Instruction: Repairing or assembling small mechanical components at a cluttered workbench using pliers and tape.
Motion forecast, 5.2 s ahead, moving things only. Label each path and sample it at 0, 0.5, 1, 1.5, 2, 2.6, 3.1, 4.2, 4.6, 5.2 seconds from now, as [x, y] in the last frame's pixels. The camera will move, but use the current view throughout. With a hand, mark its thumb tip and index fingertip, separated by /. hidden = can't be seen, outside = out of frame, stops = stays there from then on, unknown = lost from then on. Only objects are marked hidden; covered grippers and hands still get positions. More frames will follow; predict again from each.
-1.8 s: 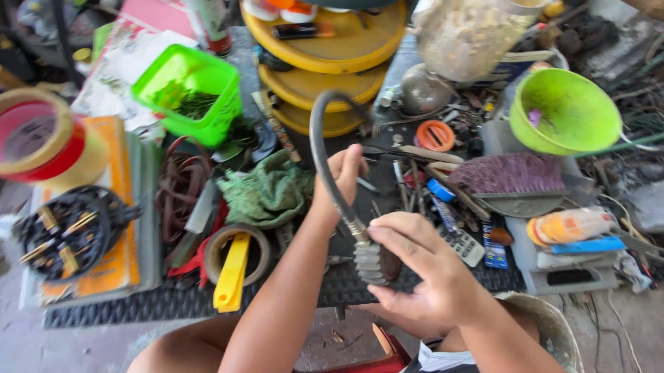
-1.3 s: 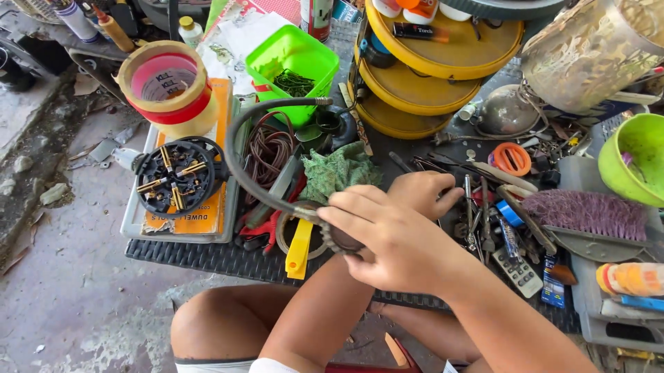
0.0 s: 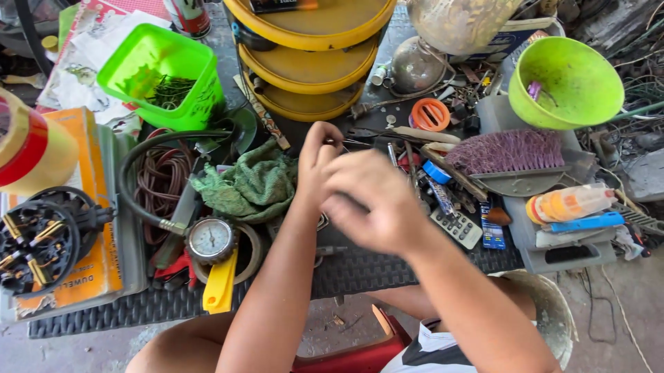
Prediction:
flat metal file: [333, 153] [333, 153] [332, 158] [376, 138] [382, 134] outside outside [536, 5] [539, 1] outside
left hand: [333, 144]/[340, 136] [320, 134]/[332, 129] [288, 131]/[298, 124] [364, 146]/[366, 133] [359, 144]/[355, 127] [354, 143]/[355, 139] [360, 146]/[362, 142] stops
right hand: [324, 201]/[322, 195] [411, 142]/[407, 132] [365, 172]/[369, 169] [416, 130]/[410, 124] [432, 125]/[426, 117] outside outside outside outside/[524, 19] [436, 146]/[428, 128]

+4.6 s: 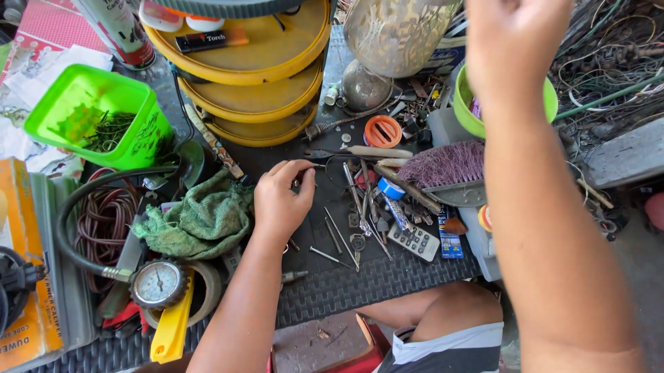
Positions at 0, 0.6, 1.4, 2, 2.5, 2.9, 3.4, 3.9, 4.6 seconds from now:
long pale wooden stick: [380, 152] [371, 151] [364, 123] [282, 158] [326, 173] [337, 183] [341, 155] [323, 72] hidden
short pale wooden stick: [392, 163] [387, 160] [398, 134] [356, 160] [340, 168] [345, 184] [352, 159] [327, 76] hidden
small dark metal bolt: [296, 184] [300, 183] [292, 182] [272, 180] [306, 190] hidden hidden hidden hidden
left hand: [310, 170]/[313, 166] [310, 171]/[313, 165] [314, 168]/[305, 147] [291, 159]/[294, 153] [333, 186]/[329, 166] [336, 192]/[337, 173] [310, 164]/[314, 141] [300, 168]/[310, 148] [299, 175]/[314, 157]
right hand: [441, 16]/[449, 44] [390, 161]/[382, 144] [382, 130]/[380, 121] [357, 153]/[341, 147] [327, 171]/[323, 160] [344, 181]/[336, 169] [360, 166]/[360, 153] [333, 83]/[337, 75] [310, 68]/[326, 66]

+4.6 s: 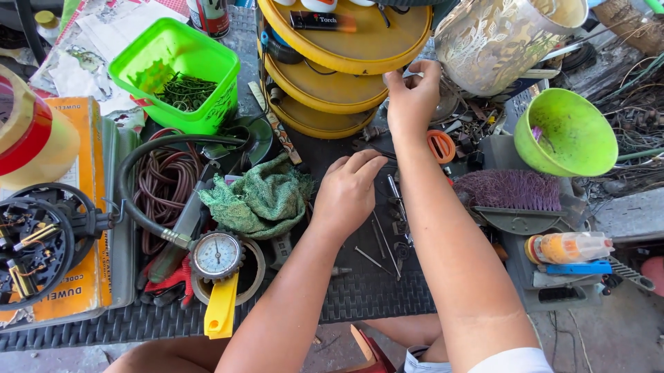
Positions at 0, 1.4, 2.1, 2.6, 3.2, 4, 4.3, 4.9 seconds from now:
small dark metal bolt: hidden [376, 177] [379, 175] [390, 175] [388, 181] [353, 205] [353, 202] [388, 192]
left hand: [364, 173]/[384, 158] [365, 188]/[384, 159] [376, 178]/[385, 163] [378, 175]/[389, 161] [374, 178]/[376, 174] [355, 210]/[361, 212] [350, 208]/[355, 204] [379, 195]/[383, 184]
right hand: [392, 71]/[409, 72] [394, 185]/[389, 164] [394, 177]/[392, 174] [399, 173]/[396, 172] [394, 181]/[391, 177] [387, 200]/[387, 195] [389, 193]/[387, 187] [391, 200]/[390, 184]

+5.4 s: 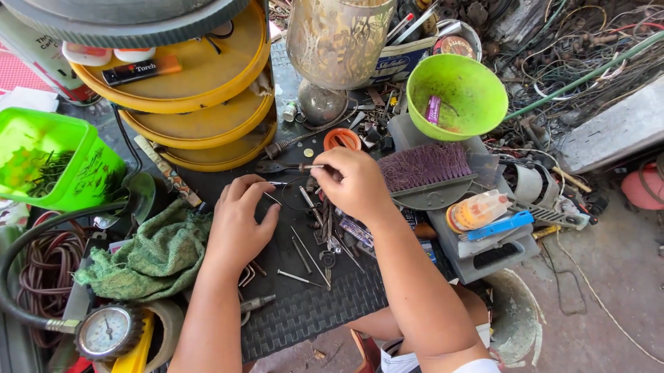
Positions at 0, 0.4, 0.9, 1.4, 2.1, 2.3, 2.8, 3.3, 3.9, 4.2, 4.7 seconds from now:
metal nail clipper body: [277, 183] [277, 183] [277, 183] [278, 189] [260, 186] [272, 177] [266, 186] [268, 192] [277, 186] [271, 188] [276, 194]
flat metal nail clipper lever: hidden hidden hidden hidden [265, 194] [269, 181] [269, 188] [269, 182] [287, 186] [274, 191] [278, 195]
left hand: [276, 206]/[273, 189] [278, 211]/[276, 193] [271, 209]/[271, 190] [260, 206]/[261, 188] [258, 183]/[252, 174] [258, 190]/[259, 169] [258, 188]/[268, 183] [266, 185]/[267, 178] [274, 192]/[270, 176] [260, 197]/[260, 178] [265, 206]/[266, 181]
right hand: [317, 168]/[312, 169] [416, 95]/[417, 95] [447, 96]/[448, 99] [290, 189]/[287, 178] [271, 196]/[264, 193] [283, 188]/[271, 192] [277, 199]/[271, 199] [282, 189]/[276, 189] [302, 180]/[290, 185] [285, 188]/[271, 172] [293, 199]/[273, 191]

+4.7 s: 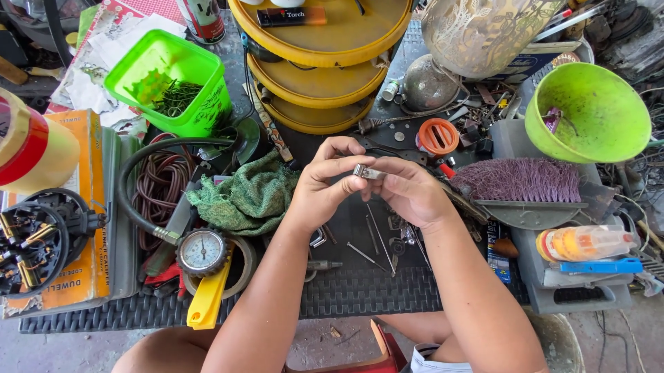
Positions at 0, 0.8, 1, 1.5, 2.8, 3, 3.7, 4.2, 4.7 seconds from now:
metal nail clipper body: [364, 172] [359, 157] [357, 157] [357, 165] [268, 137] [299, 138] [348, 177] stops
flat metal nail clipper lever: [375, 174] [368, 164] [376, 158] hidden hidden hidden hidden hidden hidden
left hand: [365, 182]/[371, 158] [359, 163]/[360, 153] [361, 160]/[362, 161] [364, 168]/[359, 168] [268, 145]/[267, 135] [295, 142]/[301, 135] [348, 178]/[347, 174] [343, 177]/[345, 168] [343, 174]/[348, 165]
right hand: [386, 182]/[366, 168] [376, 171]/[366, 170] [387, 159]/[384, 158] [402, 147]/[396, 146] [454, 132]/[451, 117] [466, 125]/[456, 118] [476, 117]/[468, 107] [471, 124]/[467, 112] [482, 115]/[473, 114]

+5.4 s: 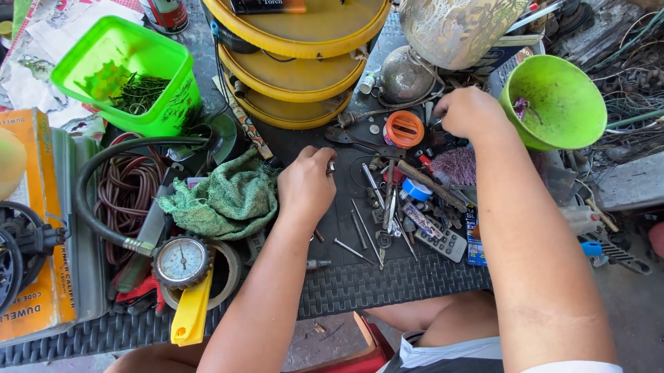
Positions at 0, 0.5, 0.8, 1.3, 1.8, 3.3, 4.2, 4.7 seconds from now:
metal nail clipper body: [331, 166] [332, 167] [333, 165] [322, 161] [324, 159] [302, 160] [313, 160] [321, 165]
flat metal nail clipper lever: hidden hidden hidden hidden hidden [368, 148] [357, 150] [401, 148]
left hand: [326, 168]/[332, 158] [328, 165]/[334, 155] [330, 164]/[336, 155] [332, 155]/[337, 149] [334, 155]/[339, 150] [332, 149]/[332, 143] [338, 152]/[342, 136] [304, 157]/[342, 122]
right hand: [448, 116]/[436, 117] [442, 127]/[432, 119] [442, 129]/[432, 124] [448, 124]/[441, 117] [441, 123]/[435, 115] [381, 135]/[375, 145] [354, 153]/[351, 149] [373, 149]/[363, 137]

